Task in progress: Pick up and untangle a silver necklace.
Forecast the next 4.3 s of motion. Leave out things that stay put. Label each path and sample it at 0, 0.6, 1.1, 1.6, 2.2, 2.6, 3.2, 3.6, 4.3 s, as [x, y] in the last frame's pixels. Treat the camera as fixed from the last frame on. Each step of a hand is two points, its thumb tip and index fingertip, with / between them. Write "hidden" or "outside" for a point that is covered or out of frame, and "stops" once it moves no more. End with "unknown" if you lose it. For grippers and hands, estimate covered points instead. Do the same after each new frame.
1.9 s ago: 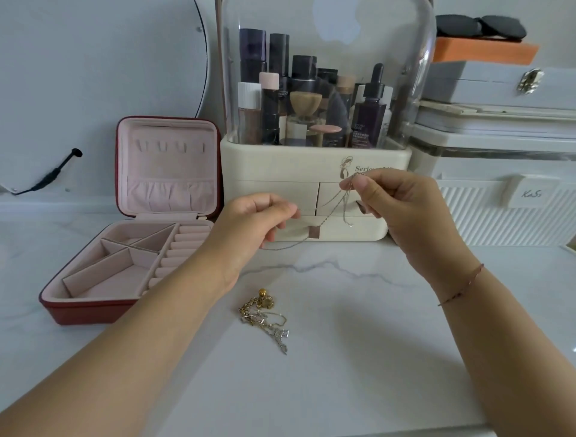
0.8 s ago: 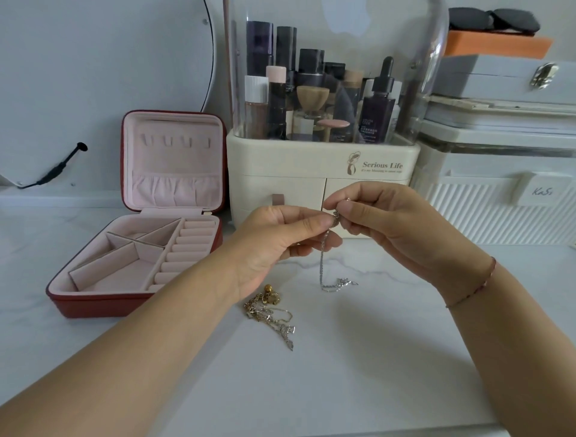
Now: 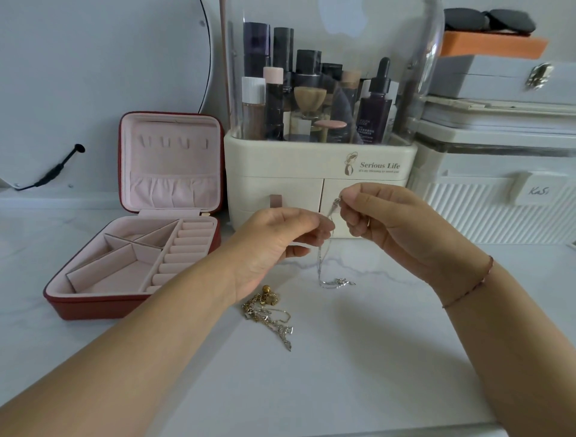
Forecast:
left hand: [317, 219]/[334, 229] [324, 223]/[330, 224] [318, 222]/[323, 223] [320, 225]/[320, 228] [319, 227]/[324, 233] [325, 236]/[322, 238] [315, 227]/[322, 233] [330, 228]/[332, 228] [319, 226]/[323, 224]
right hand: [342, 196]/[341, 212] [332, 210]/[336, 223] [325, 229]/[323, 225] [318, 228]/[321, 230] [319, 230]/[323, 234] [316, 237]/[324, 240] [319, 237]/[320, 238] [323, 230]/[329, 233] [322, 229]/[323, 233]

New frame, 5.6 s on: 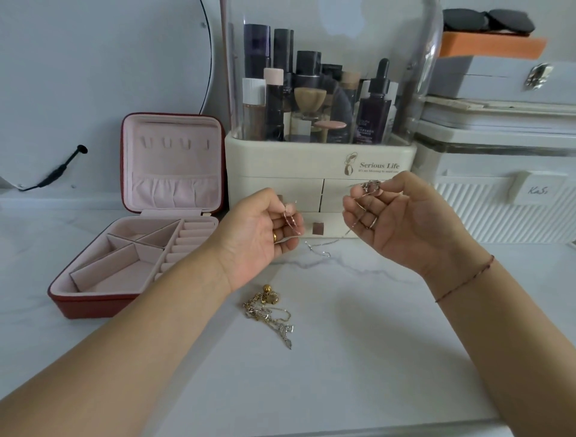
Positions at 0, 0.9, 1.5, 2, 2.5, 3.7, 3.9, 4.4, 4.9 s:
thin silver necklace: [333, 236] [335, 222] [328, 245] [317, 249] [315, 250] [316, 247] [314, 248] [313, 234] [324, 248]
left hand: [290, 214]/[288, 213] [294, 216]/[298, 218] [322, 212]/[328, 231] [317, 224]/[322, 221] [315, 218]/[321, 225] [314, 215]/[320, 220] [318, 217]/[324, 224] [309, 212]/[317, 217] [329, 231]/[334, 232]
right hand: [372, 187]/[369, 189] [375, 180]/[377, 184] [324, 222]/[330, 219] [313, 235]/[320, 234] [317, 231]/[317, 232] [326, 225]/[316, 218] [322, 231]/[314, 235] [336, 210]/[337, 214] [335, 214]/[347, 216]

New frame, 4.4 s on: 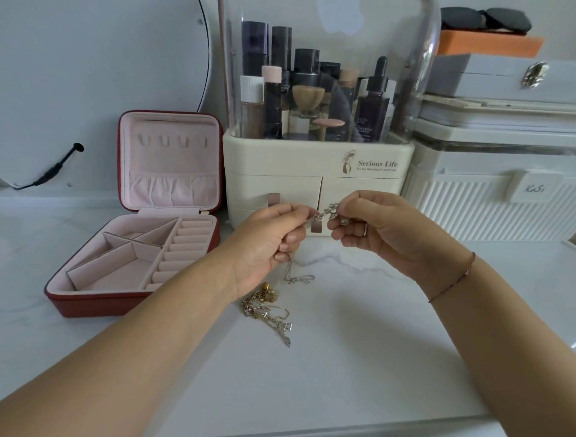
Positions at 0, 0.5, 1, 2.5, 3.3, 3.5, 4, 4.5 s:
thin silver necklace: [311, 232] [322, 246] [314, 248] [312, 251] [317, 251] [313, 251] [318, 248] [316, 242]
left hand: [308, 210]/[316, 215] [328, 229]/[333, 230] [316, 218]/[321, 232] [320, 223]/[318, 226] [322, 224]/[327, 230] [319, 227]/[323, 225] [313, 223]/[319, 227] [322, 225]/[324, 229]
right hand: [334, 208]/[335, 212] [334, 212]/[346, 214] [325, 232]/[316, 234] [319, 227]/[317, 228] [327, 232]/[324, 231] [320, 232]/[317, 231] [322, 237]/[326, 240] [339, 217]/[338, 219]

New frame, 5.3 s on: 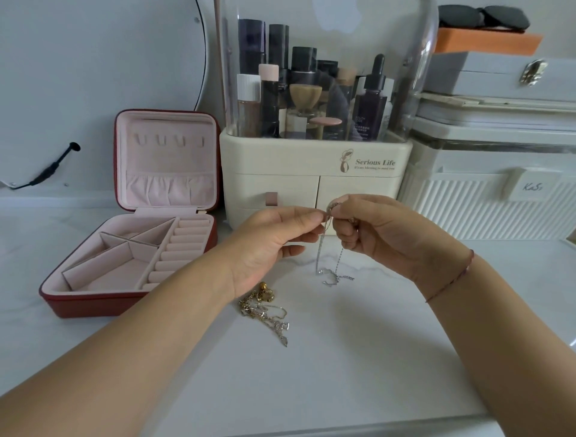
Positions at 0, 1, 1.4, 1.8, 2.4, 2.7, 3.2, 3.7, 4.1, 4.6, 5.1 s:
thin silver necklace: [326, 243] [318, 242] [320, 212] [327, 205] [330, 208] [330, 212] [323, 232] [330, 233] [328, 235] [325, 233] [322, 234]
left hand: [322, 217]/[330, 219] [318, 210]/[322, 228] [282, 180]/[276, 200] [278, 175]/[266, 205] [281, 178]/[282, 196] [281, 177]/[288, 199] [289, 180]/[294, 200] [320, 211]/[316, 203] [321, 221]/[325, 212] [302, 203]/[305, 200] [313, 206]/[313, 204]
right hand: [326, 212]/[334, 220] [332, 213]/[339, 214] [344, 203]/[355, 202] [369, 185]/[375, 186] [370, 188]/[380, 189] [364, 193]/[371, 196] [319, 228]/[312, 232] [324, 222]/[328, 227] [325, 221]/[329, 225] [328, 221]/[329, 221] [316, 217]/[315, 219]

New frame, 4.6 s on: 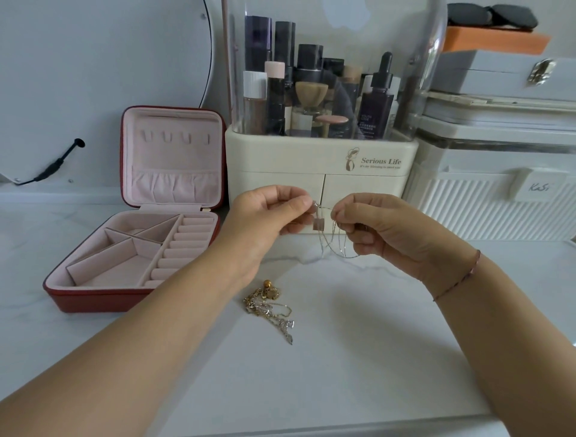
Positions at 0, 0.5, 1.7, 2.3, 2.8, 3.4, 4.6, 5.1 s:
thin silver necklace: [330, 232] [327, 232] [330, 235] [336, 229] [345, 237] [339, 215] [346, 228] [336, 229]
left hand: [308, 201]/[310, 199] [319, 204]/[319, 202] [328, 222]/[327, 210] [310, 230]/[333, 229] [305, 224]/[321, 228] [287, 180]/[288, 196] [330, 222]/[333, 219] [310, 196]/[309, 213]
right hand: [333, 219]/[334, 219] [321, 216]/[320, 217] [327, 214]/[328, 218] [340, 192]/[345, 202] [352, 183]/[353, 193] [361, 182]/[369, 197] [353, 185]/[336, 182] [357, 186]/[349, 189]

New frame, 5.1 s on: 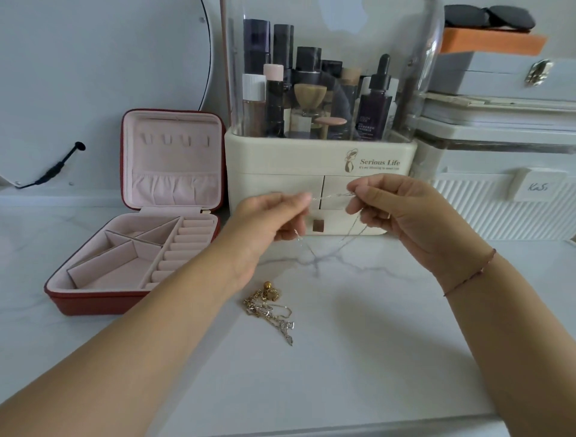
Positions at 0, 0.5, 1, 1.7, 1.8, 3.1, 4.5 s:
thin silver necklace: [335, 230] [344, 215] [349, 205] [344, 204] [343, 205] [325, 232] [320, 243]
left hand: [309, 198]/[308, 214] [287, 179]/[293, 193] [316, 222]/[310, 219] [294, 229]/[287, 227] [293, 232]/[293, 223] [316, 213]/[325, 213] [330, 221]/[327, 218]
right hand: [356, 188]/[348, 190] [378, 176]/[369, 179] [392, 160]/[384, 158] [391, 163]/[382, 167] [394, 163]/[383, 167] [341, 201]/[338, 192] [325, 213]/[321, 200]

